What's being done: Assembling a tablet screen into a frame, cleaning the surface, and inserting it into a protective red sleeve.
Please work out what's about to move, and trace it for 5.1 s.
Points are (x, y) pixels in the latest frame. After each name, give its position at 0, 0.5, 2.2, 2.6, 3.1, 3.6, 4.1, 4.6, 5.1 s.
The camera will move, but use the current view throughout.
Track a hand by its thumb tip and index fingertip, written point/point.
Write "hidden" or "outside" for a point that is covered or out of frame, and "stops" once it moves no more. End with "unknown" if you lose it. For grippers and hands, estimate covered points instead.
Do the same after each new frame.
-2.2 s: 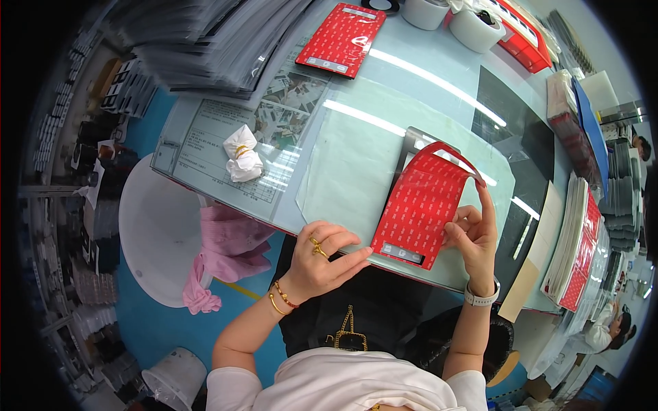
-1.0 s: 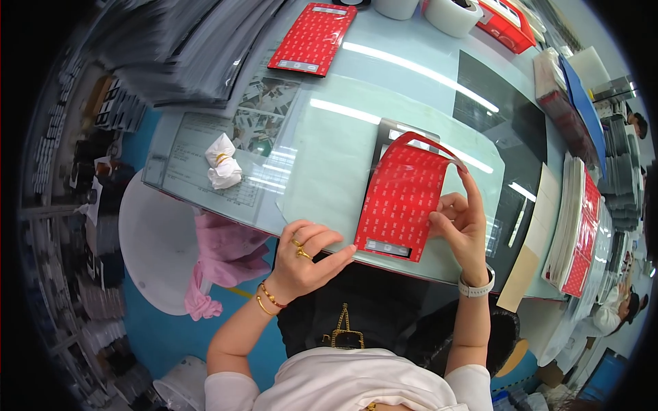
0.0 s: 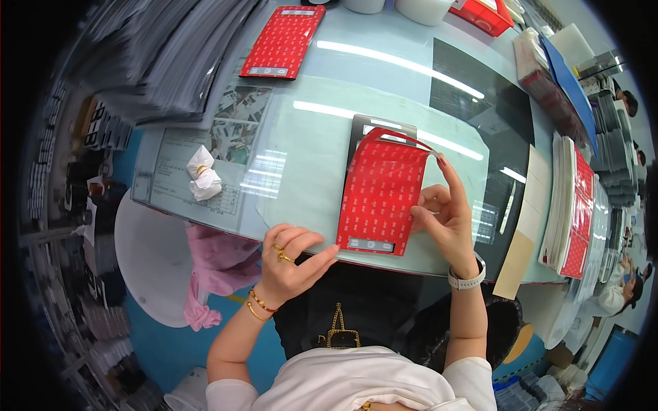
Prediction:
left hand: (327, 257)/(333, 250) (328, 257)/(333, 249) (377, 279)/(382, 259) (378, 278)/(383, 258) (384, 278)/(388, 257) (373, 280)/(378, 261) (380, 279)/(383, 258) (384, 272)/(393, 253) (381, 269)/(394, 254)
right hand: (414, 209)/(436, 155) (413, 211)/(435, 156) (412, 213)/(432, 157) (411, 213)/(432, 157) (411, 214)/(432, 157) (414, 212)/(437, 158) (416, 210)/(437, 159) (427, 204)/(446, 166) (427, 152)/(426, 137)

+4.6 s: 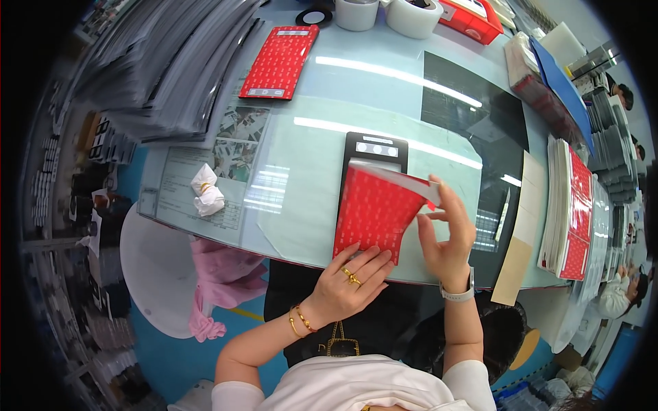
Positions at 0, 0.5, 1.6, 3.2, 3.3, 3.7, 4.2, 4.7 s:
red adhesive backing sheet: (376, 212) (376, 195) (368, 198) (366, 198) (366, 198) (370, 200) stops
right hand: (420, 215)/(435, 178) (419, 165)/(418, 151) (404, 165)/(410, 157) (402, 165)/(408, 157) (402, 165)/(408, 157) (407, 166)/(413, 157) stops

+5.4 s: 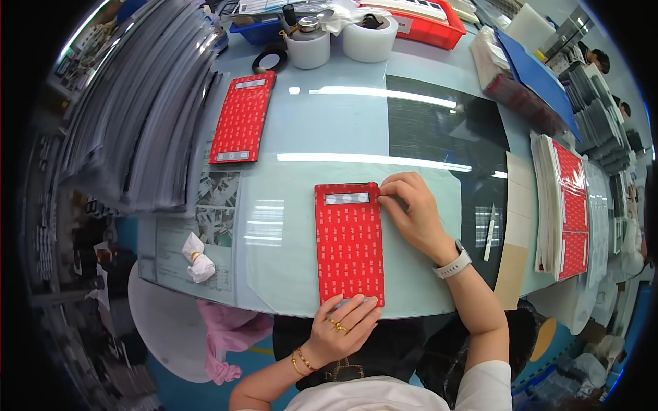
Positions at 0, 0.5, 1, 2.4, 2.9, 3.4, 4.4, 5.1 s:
red adhesive backing sheet: (350, 246) (337, 275) (351, 254) (347, 245) (346, 245) (348, 245) (353, 244) (349, 312)
right hand: (383, 199)/(385, 194) (379, 287)/(369, 282) (384, 221)/(385, 211) (376, 203)/(383, 197) (375, 203)/(382, 197) (378, 200)/(382, 195) (381, 203)/(385, 194) (394, 336)/(384, 335)

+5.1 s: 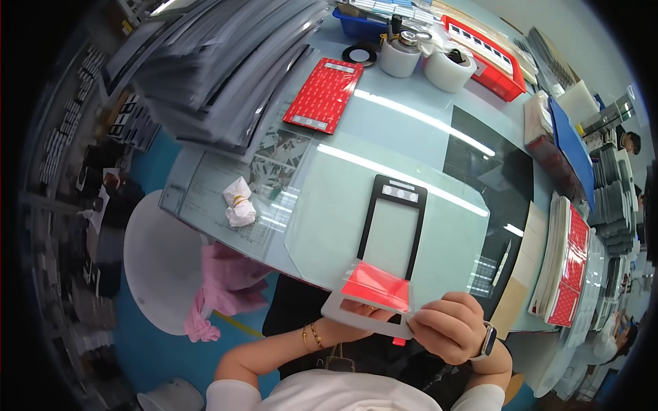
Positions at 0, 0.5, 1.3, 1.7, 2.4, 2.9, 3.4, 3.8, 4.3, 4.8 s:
red adhesive backing sheet: (373, 295) (383, 265) (388, 263) (386, 273) (375, 277) (375, 272) (378, 259) (377, 260) (384, 260) (386, 262)
left hand: (389, 308)/(397, 296) (390, 309)/(402, 296) (370, 229)/(354, 218) (369, 238)/(355, 237) (372, 238)/(364, 231) (360, 248)/(344, 220) (368, 258)/(355, 235) (368, 246)/(363, 213) (373, 228)/(367, 225) (376, 227)/(369, 223)
right hand: (418, 320)/(415, 314) (428, 277)/(432, 272) (440, 251)/(440, 239) (435, 263)/(465, 224) (378, 243)/(374, 237) (377, 229)/(382, 225) (380, 223)/(382, 215) (385, 222)/(385, 216) (426, 258)/(454, 173) (399, 243)/(418, 198)

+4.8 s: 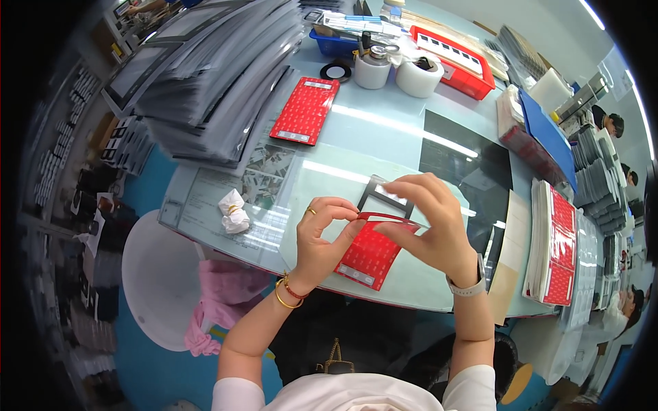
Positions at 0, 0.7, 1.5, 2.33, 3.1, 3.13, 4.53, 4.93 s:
red adhesive backing sheet: (371, 251) (370, 236) (384, 235) (380, 235) (369, 239) (368, 243) (390, 244) (391, 242)
black-bordered screen panel: (376, 229) (376, 229) (376, 229) (376, 229) (376, 229) (376, 229) (392, 236) (392, 235)
left hand: (360, 222)/(353, 218) (346, 257)/(335, 224) (350, 277)/(339, 256) (347, 283)/(338, 264) (362, 213)/(356, 207) (360, 212)/(354, 206) (368, 300)/(373, 279) (367, 308)/(382, 290)
right hand: (381, 231)/(392, 189) (380, 191)/(388, 185) (388, 177)/(395, 178) (382, 180)/(390, 182) (380, 210)/(382, 173) (383, 213)/(387, 163) (438, 238)/(447, 233) (436, 235)/(446, 229)

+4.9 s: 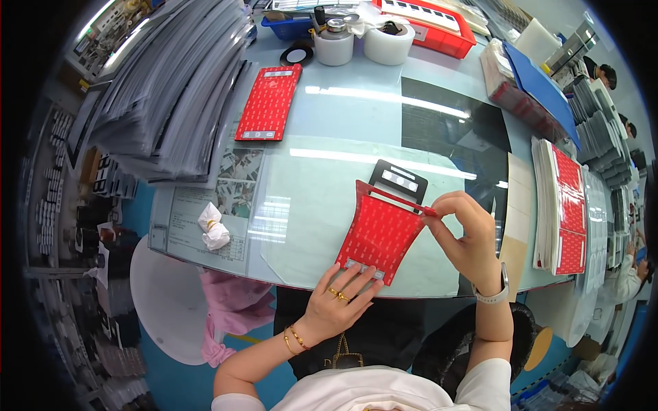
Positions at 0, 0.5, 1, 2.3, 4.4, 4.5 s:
red adhesive backing sheet: (379, 232) (356, 299) (390, 223) (380, 219) stops
left hand: (367, 302)/(378, 283) (371, 298)/(374, 277) (367, 294)/(380, 281) (374, 294)/(387, 283) (386, 285)/(397, 258) (386, 285)/(397, 257)
right hand: (427, 221)/(436, 214) (391, 347)/(389, 338) (438, 208)/(447, 197) (419, 193)/(427, 189) (413, 199)/(422, 189) (413, 199)/(422, 188)

